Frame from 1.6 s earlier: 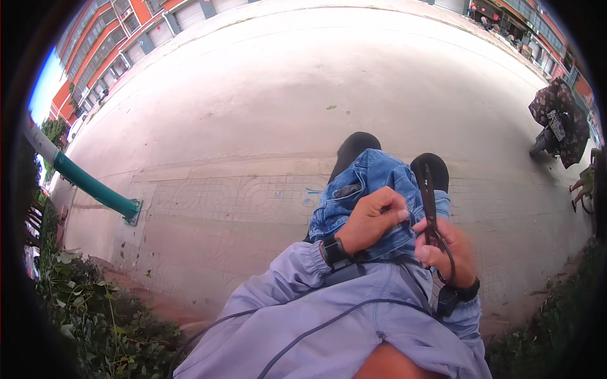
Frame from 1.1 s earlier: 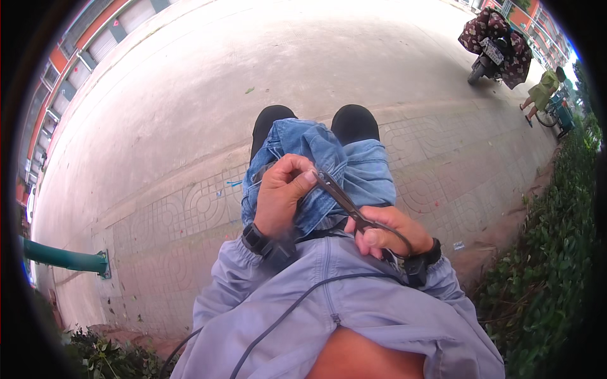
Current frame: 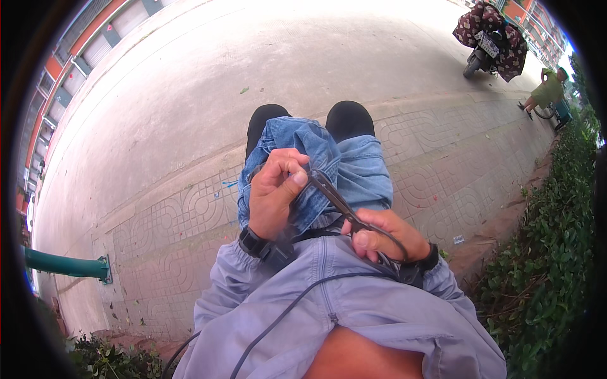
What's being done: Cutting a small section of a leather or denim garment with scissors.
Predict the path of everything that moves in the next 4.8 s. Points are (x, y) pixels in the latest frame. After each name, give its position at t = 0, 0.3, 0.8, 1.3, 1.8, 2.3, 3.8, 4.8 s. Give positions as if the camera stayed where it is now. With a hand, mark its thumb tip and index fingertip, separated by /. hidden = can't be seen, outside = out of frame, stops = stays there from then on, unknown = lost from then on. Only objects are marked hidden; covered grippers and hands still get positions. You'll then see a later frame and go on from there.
dark metal scissors: (354, 220) (351, 219) (367, 205) (377, 179) (361, 179) (355, 178) (351, 201) (351, 158)
left hand: (303, 176)/(302, 175) (305, 178)/(304, 177) (272, 167)/(273, 165) (189, 187)/(181, 174) (328, 198)/(337, 188) (328, 154)/(323, 153) (265, 129)/(271, 132) (324, 172)/(325, 164)
right hand: (355, 236)/(349, 235) (349, 236)/(345, 232) (358, 225)/(357, 214) (363, 206)/(364, 178) (347, 210)/(348, 179) (339, 201)/(343, 175) (347, 226)/(338, 208) (326, 190)/(335, 160)

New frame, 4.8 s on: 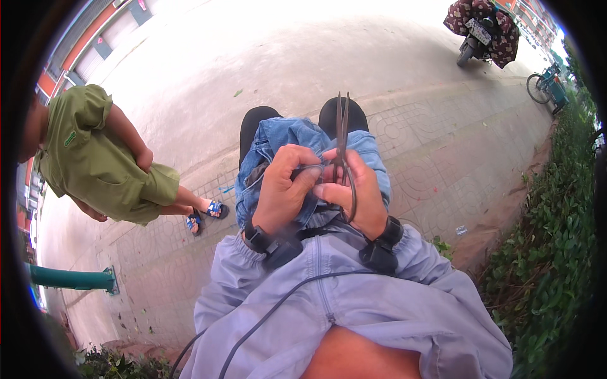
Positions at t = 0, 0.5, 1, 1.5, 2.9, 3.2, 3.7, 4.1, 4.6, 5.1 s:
dark metal scissors: (341, 156) (354, 143) (343, 148) (344, 145) (346, 173) (362, 193) (354, 200) (352, 199) (351, 199) (388, 164)
left hand: (315, 171)/(316, 164) (314, 178)/(318, 160) (308, 165)/(317, 158) (310, 162)/(319, 158) (315, 194)/(323, 195) (306, 186)/(311, 186) (307, 187)/(314, 184) (309, 186)/(317, 182) (309, 186)/(316, 180) (313, 194)/(312, 187)
right hand: (319, 190)/(326, 158) (332, 181)/(338, 145) (329, 180)/(324, 151) (336, 181)/(328, 150) (347, 202)/(337, 176) (366, 208)/(355, 184) (363, 209)/(357, 193) (363, 211)/(356, 192) (362, 210)/(356, 192) (371, 183)/(372, 161)

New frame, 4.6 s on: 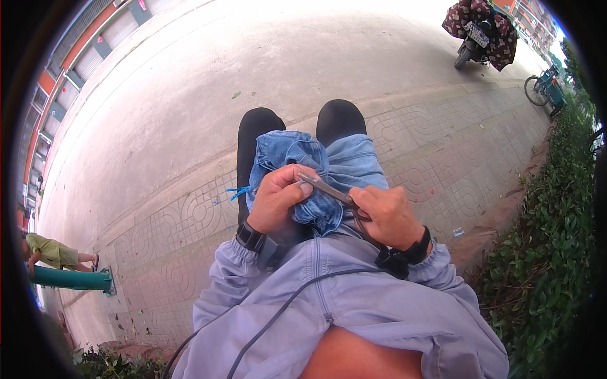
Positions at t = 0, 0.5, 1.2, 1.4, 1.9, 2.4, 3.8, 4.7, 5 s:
dark metal scissors: (349, 200) (386, 165) (335, 170) (336, 166) (335, 165) (331, 165) (355, 136) (319, 144) (320, 134)
blue denim jeans: (313, 169) (314, 171) (308, 170) (308, 170) (308, 171) (308, 170) (302, 164) (297, 162) (298, 160)
left hand: (307, 187)/(314, 181) (311, 195)/(310, 188) (303, 204)/(299, 193) (301, 206)/(299, 194) (306, 205)/(300, 195) (299, 187)/(298, 190) (329, 208)/(305, 193) (307, 199)/(291, 192) (295, 197)/(289, 192)
right hand: (359, 211)/(353, 193) (369, 184)/(369, 162) (325, 208)/(319, 174) (326, 201)/(319, 172) (321, 202)/(318, 168) (317, 202)/(316, 166) (328, 160)/(338, 135) (306, 161)/(312, 132) (312, 143)/(319, 119)

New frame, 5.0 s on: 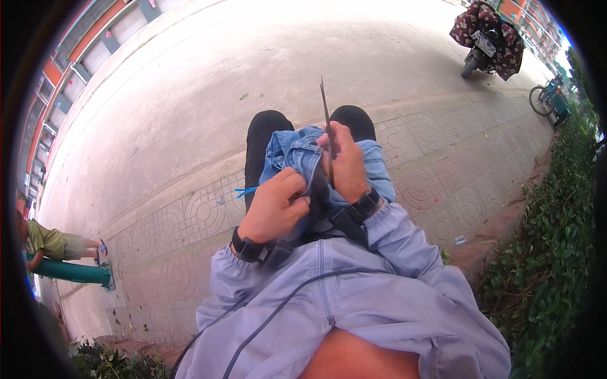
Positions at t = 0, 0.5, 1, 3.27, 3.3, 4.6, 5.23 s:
dark metal scissors: (330, 139) (312, 138) (309, 145) (334, 180) (334, 180) (328, 177) (338, 163)
blue denim jeans: (307, 164) (300, 163) (293, 165) (318, 156) stops
left hand: (304, 200)/(298, 195) (249, 178)/(243, 179) (303, 182)/(319, 184) (270, 135)/(284, 141) (271, 136)/(286, 141) (278, 144)/(294, 145) (277, 147)/(290, 151)
right hand: (321, 147)/(329, 124) (312, 157)/(310, 130) (307, 163)/(307, 134) (335, 190)/(338, 173) (335, 190)/(338, 173) (329, 187)/(333, 175) (325, 181)/(333, 164)

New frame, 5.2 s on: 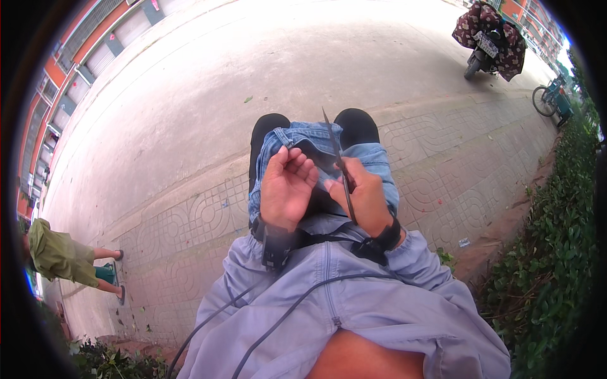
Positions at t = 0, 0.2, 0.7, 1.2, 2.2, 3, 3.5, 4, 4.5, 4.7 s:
dark metal scissors: (341, 166) (345, 150) (339, 142) (341, 148) (349, 139) (358, 184) (359, 208) stops
blue denim jeans: (321, 161) (317, 159) (314, 159) (316, 160) (318, 158) (323, 165) (333, 164) stops
left hand: (281, 149)/(293, 154) (288, 155)/(298, 160) (282, 150)/(280, 129) (295, 161)/(294, 157) (311, 167)/(304, 155) (301, 165)/(293, 152) (301, 169)/(293, 152) (302, 171)/(292, 153) (305, 174)/(295, 156) (307, 174)/(297, 157)
right hand: (329, 184)/(337, 167) (326, 163)/(333, 150) (320, 148)/(327, 143) (323, 159)/(329, 149) (338, 156)/(335, 143) (359, 204)/(346, 193) (364, 230)/(353, 223) (363, 230)/(353, 223) (363, 228)/(352, 223) (359, 226)/(349, 224)

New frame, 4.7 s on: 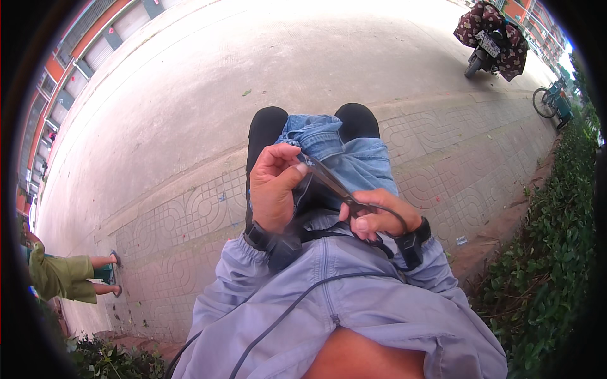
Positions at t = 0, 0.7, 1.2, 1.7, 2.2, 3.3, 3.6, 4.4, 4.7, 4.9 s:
dark metal scissors: (354, 206) (350, 205) (351, 205) (351, 206) (351, 206) (378, 192) (432, 157) (384, 143) (357, 129) (354, 111)
blue denim jeans: (332, 159) (332, 160) (332, 159) (331, 159) (332, 160) (332, 164) (336, 166) (322, 172) (312, 168) (313, 165)
left hand: (304, 169)/(295, 150) (303, 169)/(295, 150) (301, 168)/(293, 149) (302, 168)/(294, 149) (303, 169)/(295, 150) (301, 167)/(293, 148) (296, 169)/(290, 145) (293, 155)/(292, 149) (296, 114)/(287, 112) (306, 102)/(297, 101)
right hand: (357, 222)/(347, 219) (356, 222)/(345, 221) (357, 223)/(344, 220) (358, 223)/(344, 221) (361, 220)/(343, 221) (389, 211)/(365, 206) (429, 158)/(412, 146) (373, 163)/(370, 151) (347, 150)/(347, 138) (338, 131)/(341, 121)

